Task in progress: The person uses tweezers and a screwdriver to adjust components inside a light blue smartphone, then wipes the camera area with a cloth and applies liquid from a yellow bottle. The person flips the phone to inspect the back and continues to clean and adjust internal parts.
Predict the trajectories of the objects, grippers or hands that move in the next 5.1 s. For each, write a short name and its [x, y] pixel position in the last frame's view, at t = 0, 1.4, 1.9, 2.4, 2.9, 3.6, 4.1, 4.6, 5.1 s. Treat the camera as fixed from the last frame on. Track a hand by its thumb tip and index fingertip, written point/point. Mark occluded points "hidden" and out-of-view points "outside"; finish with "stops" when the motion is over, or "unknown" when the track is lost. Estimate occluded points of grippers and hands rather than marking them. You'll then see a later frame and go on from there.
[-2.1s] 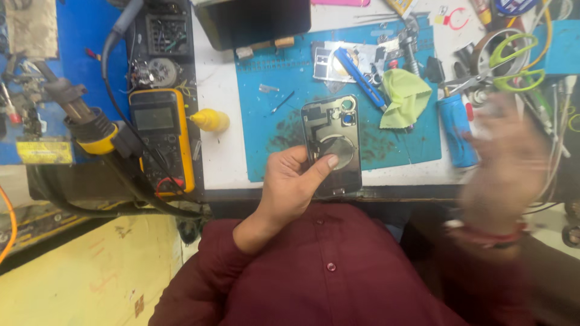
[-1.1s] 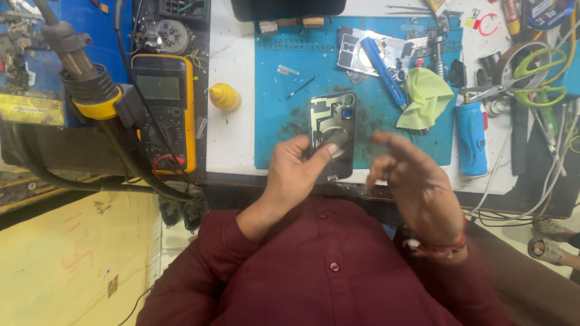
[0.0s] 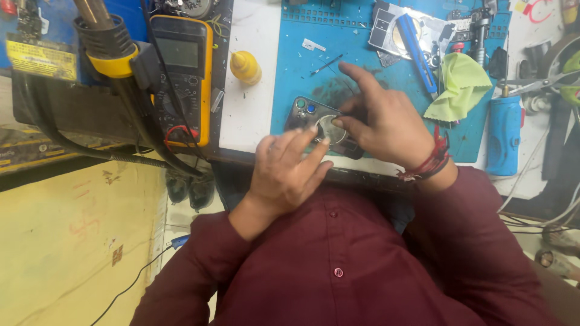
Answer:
phone back panel with round charging coil: [326, 129] [330, 120] [326, 133] [408, 94] [349, 129] stops
left hand: [328, 164]/[325, 143] [311, 139]/[302, 96] [282, 151]/[257, 124] [362, 191]/[365, 124] [307, 158]/[288, 122] [363, 142]/[366, 126] [362, 146]/[364, 143] [361, 148]/[363, 145] [359, 155]/[361, 156]
right hand: [342, 126]/[346, 67] [337, 152]/[372, 89] [338, 165]/[377, 104] [389, 138]/[481, 88] [368, 162]/[398, 106] [413, 208]/[401, 122] [370, 186]/[386, 133] [378, 163]/[387, 133] [377, 157]/[384, 142]

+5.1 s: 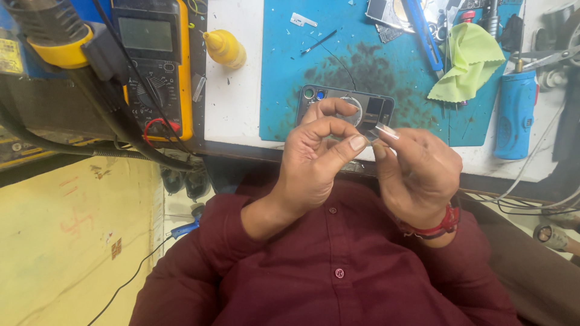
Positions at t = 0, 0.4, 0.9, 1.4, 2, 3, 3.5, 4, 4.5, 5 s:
piece of clear tape: [370, 136] [365, 141] [368, 150] [347, 175] [335, 174] [346, 112] [346, 116] stops
left hand: [358, 143]/[360, 143] [355, 145]/[354, 147] [343, 155]/[349, 158] [325, 165]/[324, 171] [312, 175]/[309, 180] [329, 110]/[323, 94] [334, 108]/[329, 96] [336, 107]/[333, 98] [334, 108]/[327, 104] [346, 141]/[327, 101]
right hand: [376, 144]/[385, 128] [378, 149]/[374, 133] [391, 145]/[378, 138] [391, 154]/[386, 153] [371, 174]/[368, 167] [373, 118]/[381, 124] [366, 112]/[375, 119] [364, 112]/[373, 117] stops

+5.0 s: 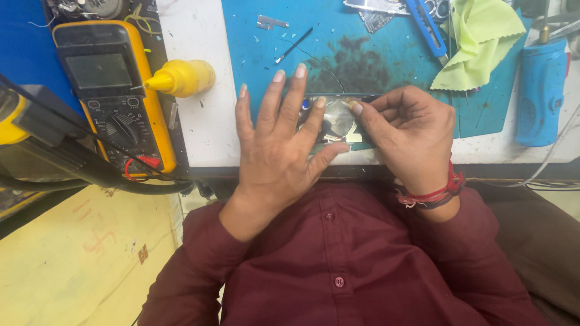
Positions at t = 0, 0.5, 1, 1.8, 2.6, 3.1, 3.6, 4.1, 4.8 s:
phone back panel with round charging coil: [337, 120] [337, 120] [337, 120] [337, 120] [337, 120] [337, 120] [337, 120] [341, 118] [360, 131]
left hand: [344, 142]/[319, 99] [346, 154]/[331, 97] [347, 143]/[337, 95] [347, 139]/[350, 100] [357, 141]/[360, 96] [368, 168]/[364, 111] [365, 168]/[352, 123] [310, 176]/[293, 149] [348, 145]/[356, 135]
right hand: [358, 104]/[370, 108] [361, 102]/[371, 107] [364, 100]/[373, 106] [362, 98]/[375, 104] [378, 101]/[405, 90] [379, 101]/[403, 89] [376, 100]/[400, 87] [355, 145]/[377, 84] [377, 143]/[379, 127]

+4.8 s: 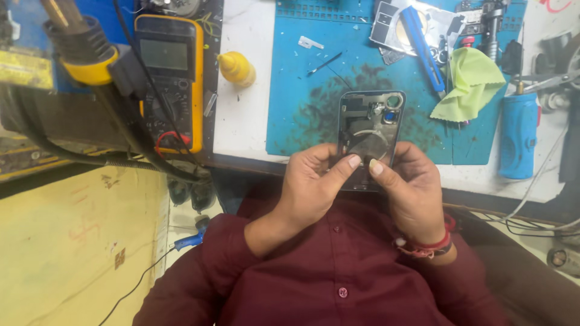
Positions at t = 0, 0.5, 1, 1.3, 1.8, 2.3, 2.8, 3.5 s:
phone back panel with round charging coil: [370, 141] [373, 141] [377, 153] [377, 156] [379, 155] [380, 157] [380, 157] [320, 122]
left hand: [354, 160]/[362, 153] [356, 164]/[363, 156] [358, 172]/[361, 171] [362, 174]/[364, 171] [360, 173]/[363, 171] [351, 165]/[364, 166] [360, 171]/[364, 177] [318, 146]/[320, 137]
right hand: [380, 162]/[382, 149] [378, 161]/[377, 149] [375, 152]/[373, 140] [379, 150]/[379, 139] [379, 149]/[379, 138] [379, 150]/[378, 137] [381, 150]/[381, 138] [453, 152]/[460, 133]

